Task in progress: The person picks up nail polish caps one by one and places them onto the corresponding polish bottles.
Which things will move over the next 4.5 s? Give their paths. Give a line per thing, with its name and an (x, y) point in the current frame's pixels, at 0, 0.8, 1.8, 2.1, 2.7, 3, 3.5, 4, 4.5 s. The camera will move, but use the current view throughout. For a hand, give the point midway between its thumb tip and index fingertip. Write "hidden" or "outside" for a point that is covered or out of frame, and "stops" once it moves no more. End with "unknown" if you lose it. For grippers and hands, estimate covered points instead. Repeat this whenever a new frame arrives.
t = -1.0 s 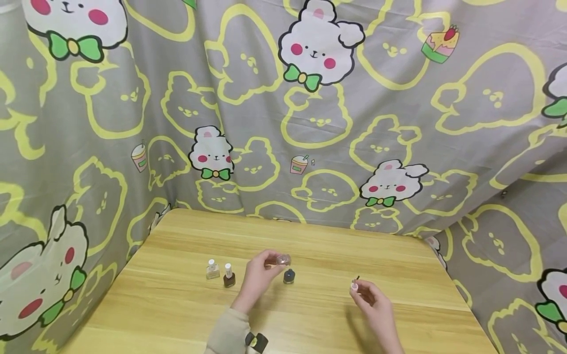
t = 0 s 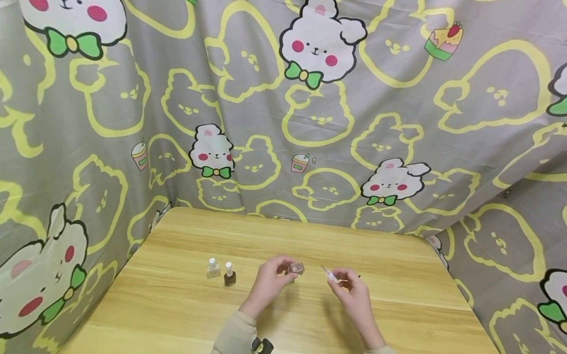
mauve nail polish bottle: (297, 267) (301, 276) (305, 280) (306, 282) (307, 284) (309, 285) stops
white polish cap with pale brush: (331, 276) (332, 275) (331, 278) (330, 279) (326, 281) (324, 283) (321, 284) stops
left hand: (298, 272) (304, 279) (309, 284) (310, 285) (312, 289) (313, 290) stops
right hand: (331, 280) (330, 278) (329, 280) (329, 281) (324, 285) (323, 287) (321, 286) (321, 290) (322, 292)

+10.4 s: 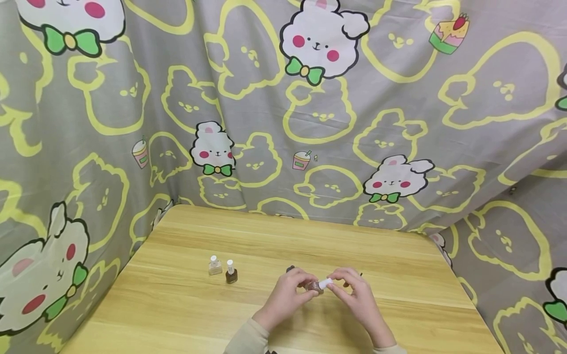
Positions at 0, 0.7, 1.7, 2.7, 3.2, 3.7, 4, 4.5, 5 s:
mauve nail polish bottle: (315, 286) (314, 286) (290, 266) (267, 273) (262, 276) (258, 278) stops
white polish cap with pale brush: (325, 283) (324, 282) (299, 260) (272, 267) (266, 270) (261, 270) stops
left hand: (320, 291) (319, 290) (294, 269) (267, 278) (262, 282) (258, 283) (256, 283) (256, 282) (256, 275)
right hand: (330, 285) (329, 284) (349, 274) (388, 274) (391, 275) (387, 275) (380, 277) (369, 280) (365, 282)

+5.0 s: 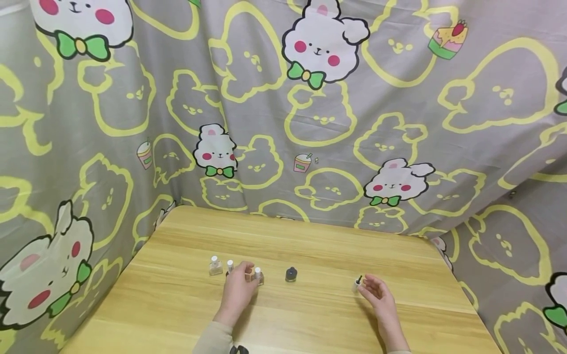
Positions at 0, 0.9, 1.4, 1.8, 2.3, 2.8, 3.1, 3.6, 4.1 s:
left hand: (257, 275) (267, 263) (283, 258) (291, 263) (294, 272) (294, 276) stops

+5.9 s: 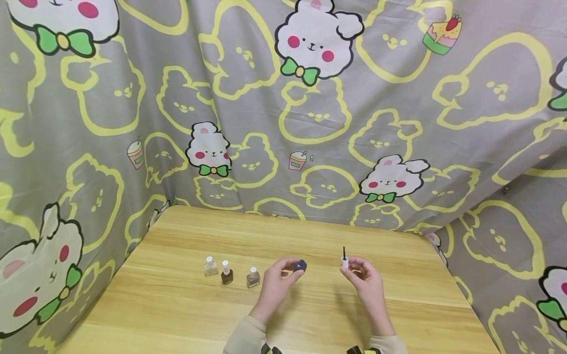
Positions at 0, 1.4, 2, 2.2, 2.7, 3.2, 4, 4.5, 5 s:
dark blue nail polish bottle: (299, 265) (302, 274) (304, 276) (304, 277) (305, 277) (306, 280) (310, 284) (312, 286) (313, 288)
white polish cap with dark brush: (345, 264) (338, 272) (336, 275) (336, 275) (335, 276) (334, 279) (331, 281) (328, 283) (329, 285)
left hand: (303, 268) (306, 276) (309, 279) (309, 279) (310, 281) (311, 283) (314, 286) (317, 289) (319, 291)
right hand: (346, 267) (334, 274) (333, 278) (332, 279) (332, 280) (332, 282) (329, 285) (327, 289) (326, 290)

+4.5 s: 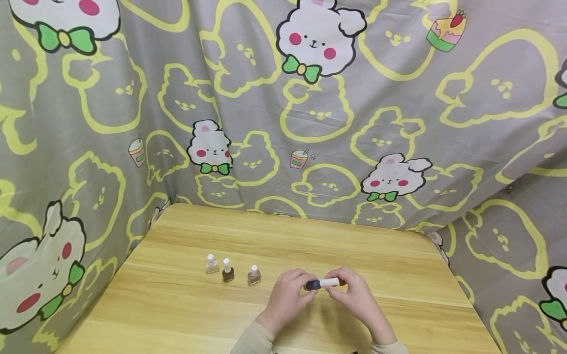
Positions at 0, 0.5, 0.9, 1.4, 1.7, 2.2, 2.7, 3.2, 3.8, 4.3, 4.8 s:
right hand: (327, 288) (326, 289) (329, 291) (328, 290) (327, 280) (327, 277) (328, 282) (332, 284) (328, 273) (327, 276) (327, 281)

